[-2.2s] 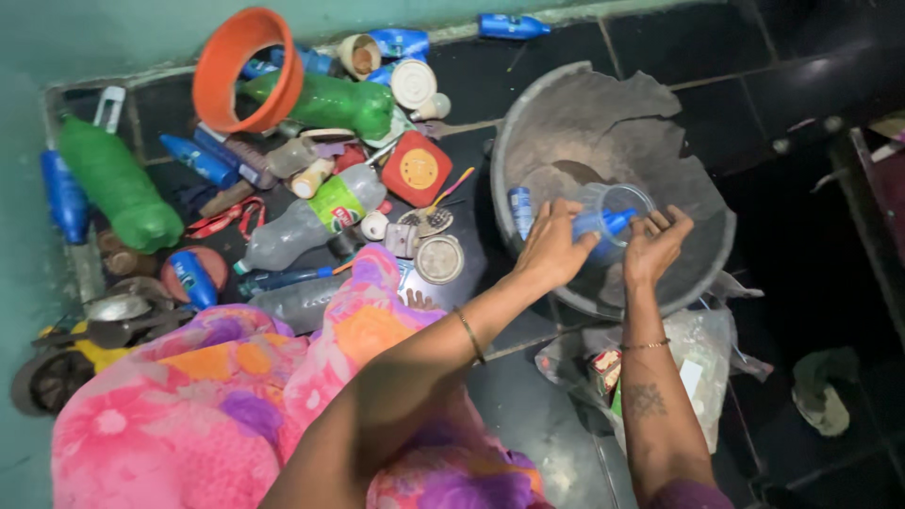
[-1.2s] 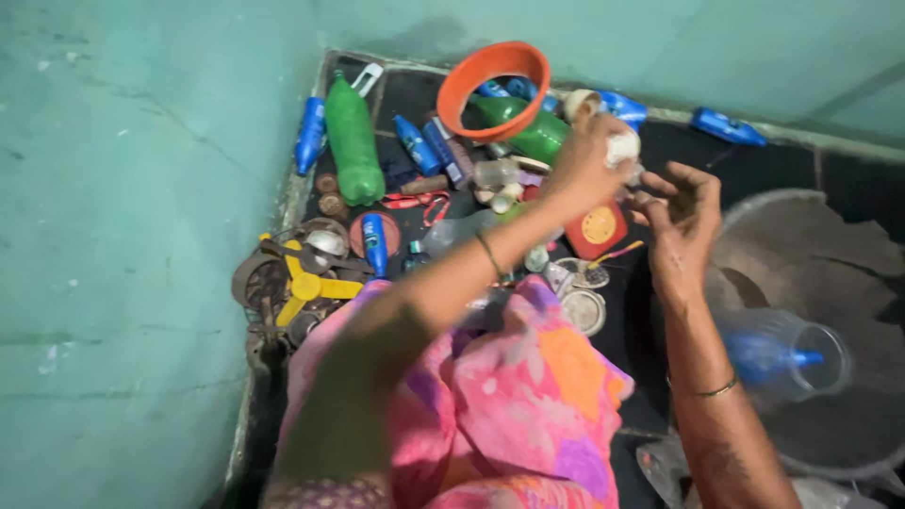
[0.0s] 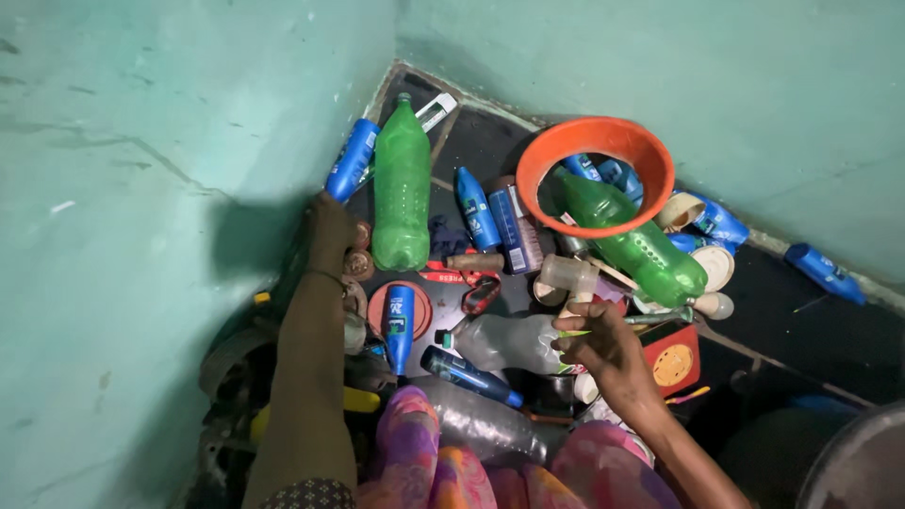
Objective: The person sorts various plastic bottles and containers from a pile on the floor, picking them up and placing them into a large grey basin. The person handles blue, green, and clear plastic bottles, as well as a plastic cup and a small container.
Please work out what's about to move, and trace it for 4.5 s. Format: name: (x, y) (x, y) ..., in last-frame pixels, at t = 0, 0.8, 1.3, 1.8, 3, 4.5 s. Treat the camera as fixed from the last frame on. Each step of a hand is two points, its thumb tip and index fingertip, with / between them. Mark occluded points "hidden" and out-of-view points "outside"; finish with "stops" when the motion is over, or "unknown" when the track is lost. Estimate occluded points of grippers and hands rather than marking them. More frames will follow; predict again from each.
blue plastic bottle: (352, 158) (360, 170) (365, 151) (404, 132) (785, 465) outside
left hand: (355, 218)/(325, 196) (365, 209)/(357, 211) (366, 193)/(344, 189) (377, 176)/(358, 165) outside/(848, 491) outside/(720, 499)
right hand: (574, 345)/(575, 310) (564, 349)/(564, 315) (565, 352)/(565, 316) (580, 354)/(586, 321) (811, 485)/(844, 460) outside

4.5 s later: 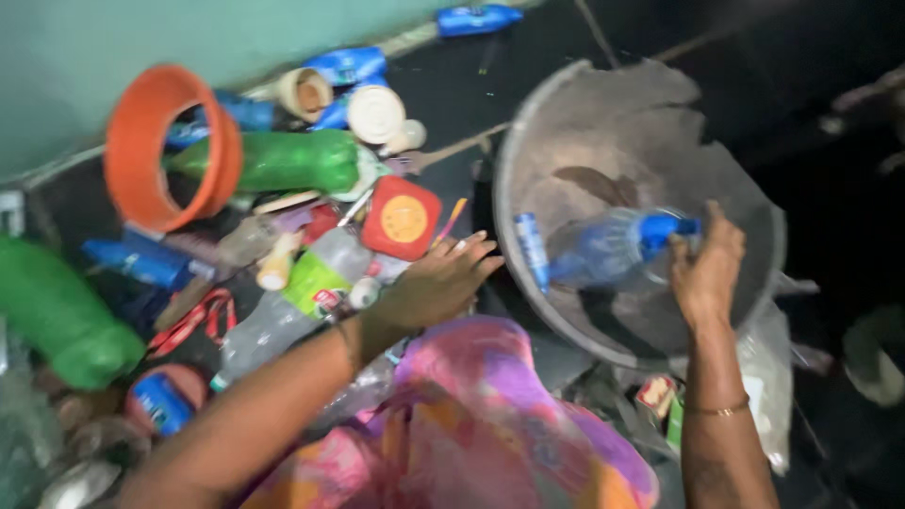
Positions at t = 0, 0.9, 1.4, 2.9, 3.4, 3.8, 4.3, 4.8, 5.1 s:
clear plastic jar: (615, 250) (615, 250) (615, 250) (615, 250) (615, 250) (636, 251) (625, 278) (653, 272) (658, 268)
blue plastic bottle: (658, 233) (670, 246) (670, 246) (670, 246) (670, 246) (670, 246) (670, 246) (669, 281) (676, 269)
blue plastic bottle: (139, 262) (139, 262) (109, 219) (112, 306) (742, 432) outside (772, 348) (749, 299) (750, 293)
left hand: (474, 299)/(497, 255) (209, 248)/(175, 245) (212, 222)/(173, 243) (314, 278)/(314, 213) (509, 321)/(505, 255) (723, 318)/(672, 235) (629, 292)/(588, 241) (661, 300)/(629, 244) (659, 286)/(632, 246)
right hand: (676, 239)/(712, 202) (289, 257)/(278, 222) (289, 262)/(286, 235) (331, 295)/(312, 228) (597, 332)/(614, 289) (656, 296)/(700, 262) (656, 320)/(658, 308) (668, 299)/(679, 303) (679, 289)/(719, 267)

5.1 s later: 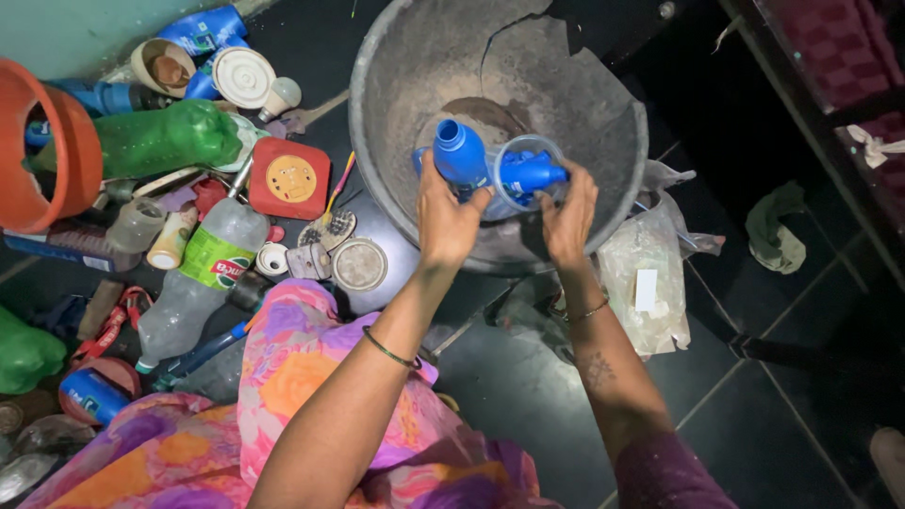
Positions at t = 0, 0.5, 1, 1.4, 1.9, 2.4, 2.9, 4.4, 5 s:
clear plastic jar: (520, 178) (510, 170) (511, 166) (512, 168) (488, 169) (494, 167) (495, 168) (445, 145) (445, 145)
blue plastic bottle: (529, 174) (517, 155) (517, 153) (521, 151) (513, 135) (506, 119) stops
blue plastic bottle: (461, 158) (454, 152) (456, 149) (478, 144) (541, 155) (529, 163) (511, 177) hidden (478, 141)
left hand: (490, 190)/(455, 156) (487, 185)/(446, 149) (485, 184)/(442, 147) (489, 190)/(453, 141) (481, 191)/(448, 137) (477, 185)/(443, 145) (481, 189)/(451, 153) (441, 163)/(400, 110) (148, 230)/(110, 204)
right hand: (540, 194)/(566, 163) (542, 156)/(548, 141) (556, 149)/(553, 121) (545, 153)/(561, 127) (543, 151)/(580, 114) (532, 158)/(564, 124) (539, 169)/(543, 161) (304, 220)/(298, 186) (228, 197)/(212, 168)

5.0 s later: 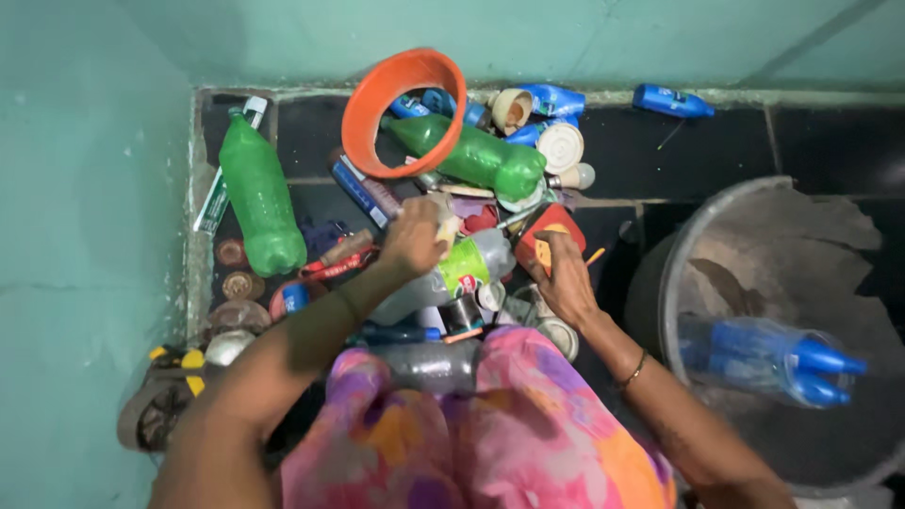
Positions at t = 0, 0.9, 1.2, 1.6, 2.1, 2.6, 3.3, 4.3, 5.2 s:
blue plastic bottle: (409, 107) (409, 107) (409, 107) (409, 107) (409, 107) (409, 107) (409, 107) (385, 126) (389, 121)
orange bottomless plastic tub: (404, 113) (340, 135) (305, 156) (311, 154) (314, 150) (314, 141) stops
large green plastic bottle: (474, 154) (470, 145) (483, 145) (494, 139) (502, 133) (468, 138) (392, 199) (381, 198) (376, 200)
left hand: (444, 242)/(434, 207) (375, 196)/(369, 183) (353, 194)/(350, 193) (349, 196)/(347, 194) (392, 219)/(392, 205) (385, 232)/(385, 218) (409, 195)/(392, 161) (416, 206)/(392, 160) (419, 209)/(393, 159)
right hand: (531, 262)/(539, 234) (509, 205)/(530, 151) (514, 213)/(544, 168) (517, 213)/(552, 183) (532, 196)/(564, 179) (499, 196)/(530, 155) (458, 158)/(457, 155) (409, 139)/(405, 123) (415, 175)/(406, 157)

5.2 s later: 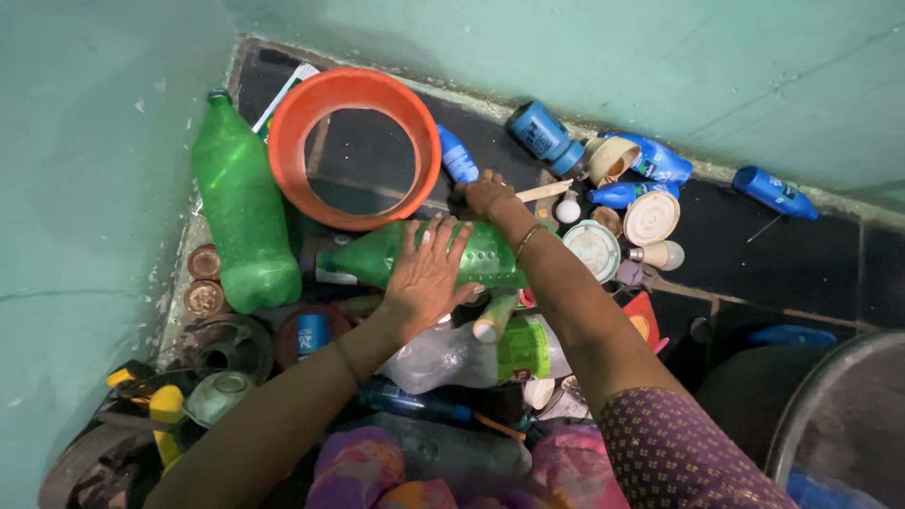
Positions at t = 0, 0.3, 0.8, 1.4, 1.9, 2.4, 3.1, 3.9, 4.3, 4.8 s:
clear plastic jar: (834, 495) (834, 495) (834, 495) (834, 495) (834, 495) (834, 495) (834, 495) outside outside outside
blue plastic bottle: (455, 156) (478, 136) (618, 287) hidden outside outside outside outside outside outside
large green plastic bottle: (424, 254) (434, 252) (427, 247) (438, 229) stops
left hand: (480, 289)/(465, 222) (479, 288)/(464, 222) (558, 280)/(526, 229) outside outside outside outside outside outside outside
right hand: (463, 217)/(455, 192) (477, 208)/(469, 170) (585, 339)/(571, 297) outside outside outside outside outside outside outside

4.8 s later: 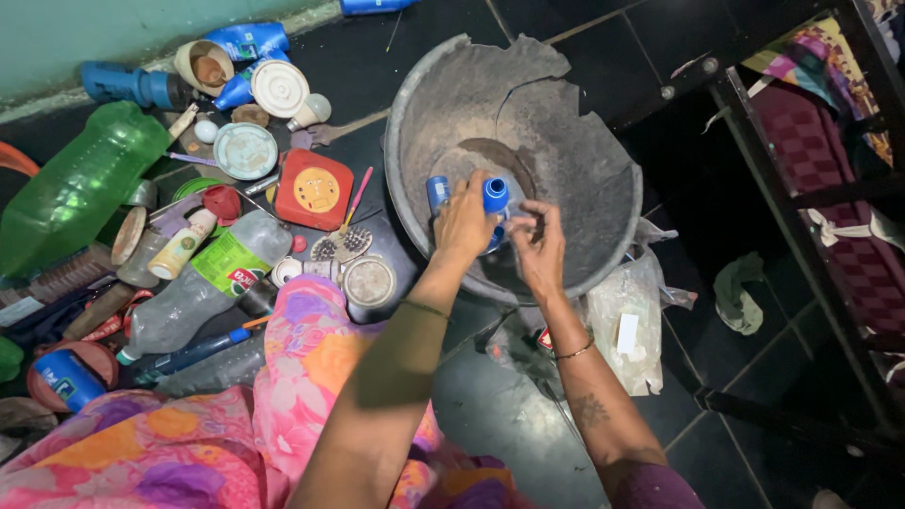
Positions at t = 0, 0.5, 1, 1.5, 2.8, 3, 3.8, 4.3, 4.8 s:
clear plastic jar: (502, 226) (495, 224) (508, 205) (503, 175) (493, 187) (476, 183) (426, 195) stops
blue plastic bottle: (493, 198) (494, 199) (536, 187) (518, 152) (531, 152) (525, 144) stops
left hand: (497, 217)/(488, 177) (478, 216)/(474, 181) (487, 238)/(480, 197) (507, 219)/(490, 173) (499, 190)/(475, 148) (480, 184)/(454, 140) (144, 193)/(127, 180) (251, 307)/(253, 305) (274, 301)/(273, 298)
right hand: (512, 226)/(527, 208) (490, 212)/(500, 183) (549, 202)/(564, 184) (536, 151)/(551, 138) (548, 146)/(558, 126) (542, 141)/(558, 111) (257, 107)/(248, 41) (90, 236)/(84, 187) (141, 242)/(134, 200)

